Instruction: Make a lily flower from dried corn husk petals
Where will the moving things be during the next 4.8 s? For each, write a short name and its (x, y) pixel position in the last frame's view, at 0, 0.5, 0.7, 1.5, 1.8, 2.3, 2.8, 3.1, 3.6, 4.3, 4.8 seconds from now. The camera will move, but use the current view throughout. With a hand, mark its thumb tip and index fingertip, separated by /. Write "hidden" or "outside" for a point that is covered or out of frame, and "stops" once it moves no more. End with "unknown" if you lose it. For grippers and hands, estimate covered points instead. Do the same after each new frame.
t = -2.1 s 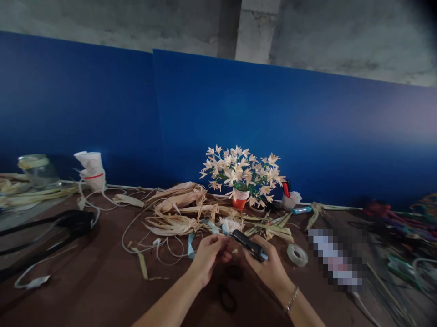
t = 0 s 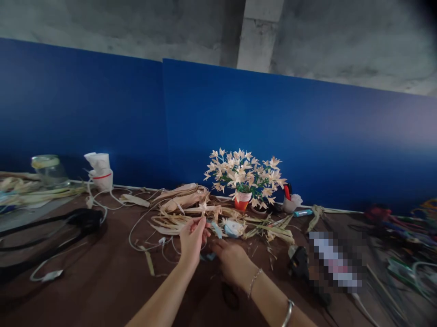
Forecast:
small corn husk lily flower: (203, 209) (202, 207) (214, 211) (224, 219) (225, 220) (228, 223) (231, 226) (232, 227) (234, 228) stops
light blue tape strip: (216, 231) (226, 226) (224, 226) (224, 263) (227, 250) (231, 240) (231, 236) stops
left hand: (208, 217)/(206, 220) (205, 216)/(206, 217) (215, 220)/(216, 220) (224, 229)/(222, 234) (225, 229)/(225, 235) (228, 231)/(227, 238) (231, 239)/(227, 243) (234, 241)/(229, 245) (236, 240)/(230, 245) (237, 243)/(236, 250) (232, 240)/(235, 241)
right hand: (224, 257)/(213, 252) (238, 221)/(237, 226) (235, 220)/(233, 225) (231, 248)/(232, 240) (229, 245)/(231, 236) (235, 236)/(233, 238) (235, 237)/(235, 243) (235, 236)/(237, 245) (237, 236)/(242, 238) (238, 238)/(239, 245) (235, 241)/(234, 244)

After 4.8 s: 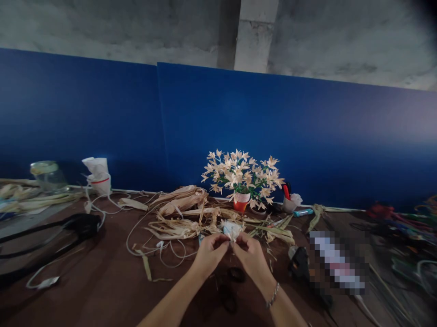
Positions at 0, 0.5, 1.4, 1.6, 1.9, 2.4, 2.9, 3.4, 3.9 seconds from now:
small corn husk lily flower: (233, 233) (231, 232) (227, 231) (228, 229) (227, 229) (223, 231) (228, 231) stops
light blue tape strip: (226, 236) (229, 244) (228, 247) (229, 245) (229, 239) (225, 247) (226, 248) (227, 246) (229, 239)

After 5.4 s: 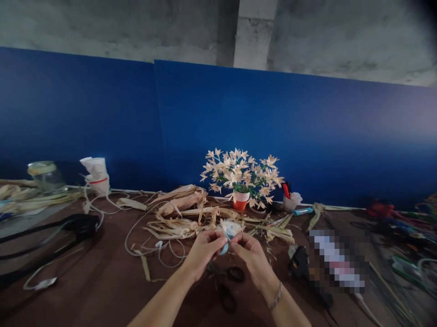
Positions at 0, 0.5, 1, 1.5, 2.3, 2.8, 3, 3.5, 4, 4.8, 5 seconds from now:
small corn husk lily flower: (227, 228) (223, 228) (218, 232) (219, 231) (225, 231) (226, 228) (224, 228) (228, 229) (231, 234) (235, 238) (236, 238)
light blue tape strip: (224, 248) (224, 248) (225, 246) (226, 239) (226, 249) (226, 250) (225, 248) (227, 242) (229, 255) hidden hidden
left hand: (228, 238)/(224, 247) (226, 236)/(224, 244) (226, 237)/(224, 243) (228, 237)/(225, 245) (229, 239)/(225, 248) (228, 236)/(224, 244) (228, 237)/(224, 247) (229, 236)/(228, 243) (233, 244)/(230, 251) (235, 250)/(233, 253) (234, 250)/(234, 253)

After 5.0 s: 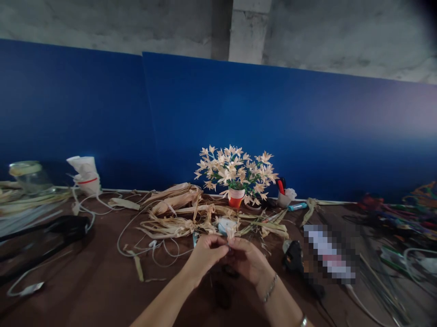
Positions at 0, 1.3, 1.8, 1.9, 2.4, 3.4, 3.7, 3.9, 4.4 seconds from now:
small corn husk lily flower: (230, 235) (232, 239) (230, 244) (229, 245) (227, 251) (227, 257) stops
light blue tape strip: hidden (222, 230) (222, 231) (222, 231) (223, 238) (219, 255) (219, 252) (220, 251) (217, 258)
left hand: (228, 248)/(229, 250) (223, 236)/(223, 239) (224, 237)/(224, 241) (225, 237)/(226, 240) (224, 240)/(223, 242) (225, 242)/(223, 247) (225, 240)/(223, 245) (226, 239)/(226, 242) (226, 240)/(223, 245)
right hand: (228, 243)/(230, 244) (228, 241)/(227, 239) (231, 242)/(226, 241) (232, 241)/(227, 241) (225, 245)/(226, 249) (226, 249)/(226, 252) (225, 247)/(225, 247) (228, 244)/(227, 247) (225, 248)/(225, 250)

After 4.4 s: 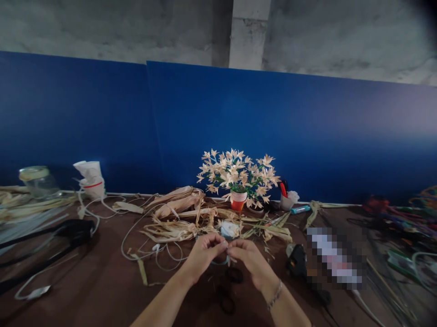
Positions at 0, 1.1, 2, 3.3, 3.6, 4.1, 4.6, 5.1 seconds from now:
light blue tape strip: (221, 262) (218, 264) (221, 253) (222, 257) (222, 258) (228, 254) stops
left hand: (229, 244)/(227, 249) (226, 244)/(227, 248) (218, 235)/(217, 235) (228, 240)/(227, 247) (230, 241)/(228, 249) (227, 240)/(225, 248) (231, 248)/(231, 250) (228, 245)/(227, 249)
right hand: (228, 251)/(228, 254) (227, 250)/(227, 254) (231, 245)/(229, 253) (229, 249)/(228, 252) (228, 248)/(228, 256) (234, 237)/(234, 243) (232, 240)/(230, 247) (230, 242)/(227, 243)

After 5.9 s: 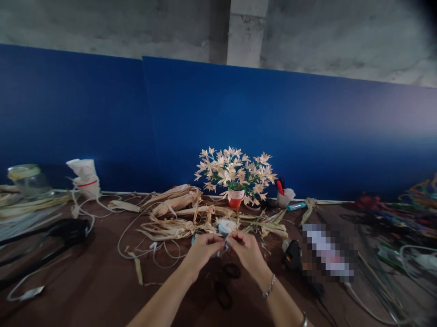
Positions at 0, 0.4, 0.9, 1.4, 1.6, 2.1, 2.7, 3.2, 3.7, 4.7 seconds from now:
black hot glue gun: (293, 257) (293, 257) (294, 252) (256, 253) (253, 254) (252, 255) (252, 254) (252, 255) (252, 254) (273, 251)
light blue tape strip: (223, 250) (229, 254) (231, 255) (228, 260) (227, 261) (227, 261) (228, 261) (228, 261) (228, 260) (230, 256)
left hand: (226, 243)/(226, 246) (228, 242)/(226, 249) (230, 247)/(229, 250) (229, 246)/(229, 253) stops
right hand: (228, 239)/(226, 245) (265, 239)/(262, 233) (298, 262)/(300, 255) (251, 257)/(253, 251) (247, 257)/(251, 260) (248, 259)/(253, 262) (250, 259)/(254, 263) (250, 260)/(253, 263) (252, 260)/(253, 262) (270, 256)/(271, 244)

